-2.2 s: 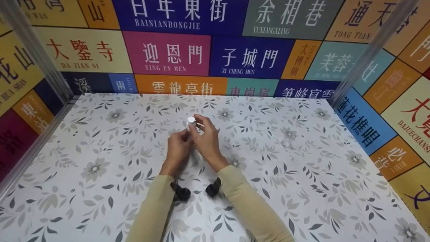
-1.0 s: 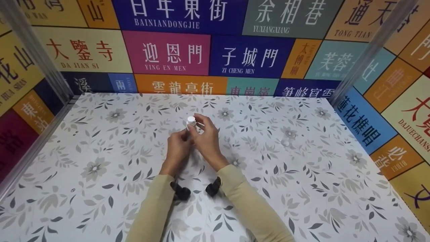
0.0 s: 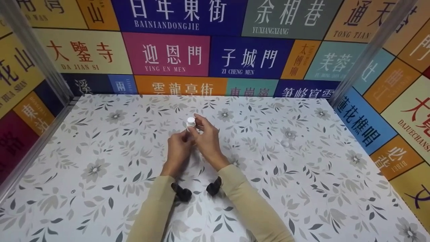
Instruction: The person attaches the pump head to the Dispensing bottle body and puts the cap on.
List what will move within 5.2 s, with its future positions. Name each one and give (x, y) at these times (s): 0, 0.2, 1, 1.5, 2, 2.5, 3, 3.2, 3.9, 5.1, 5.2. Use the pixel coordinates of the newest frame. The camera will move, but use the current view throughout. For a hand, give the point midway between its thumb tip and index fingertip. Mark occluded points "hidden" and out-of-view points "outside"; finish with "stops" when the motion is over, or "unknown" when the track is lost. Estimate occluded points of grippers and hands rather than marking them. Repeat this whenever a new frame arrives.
right hand: (196, 118) (196, 118) (195, 119) (203, 123) (222, 119) (246, 117) (264, 119) (268, 119) (288, 118) (293, 128) (292, 130)

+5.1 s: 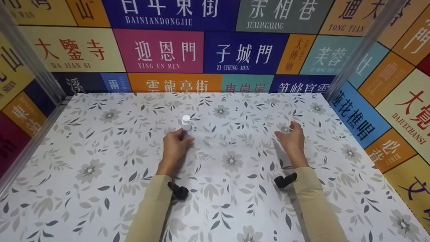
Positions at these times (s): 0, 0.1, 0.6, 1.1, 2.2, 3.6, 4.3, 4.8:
clear plastic cap: (281, 139) (281, 139) (282, 136) (282, 135) (280, 130) (262, 119) (244, 116) (236, 114)
right hand: (289, 124) (288, 126) (286, 129) (285, 129) (285, 125) (266, 115) (248, 111) (242, 109)

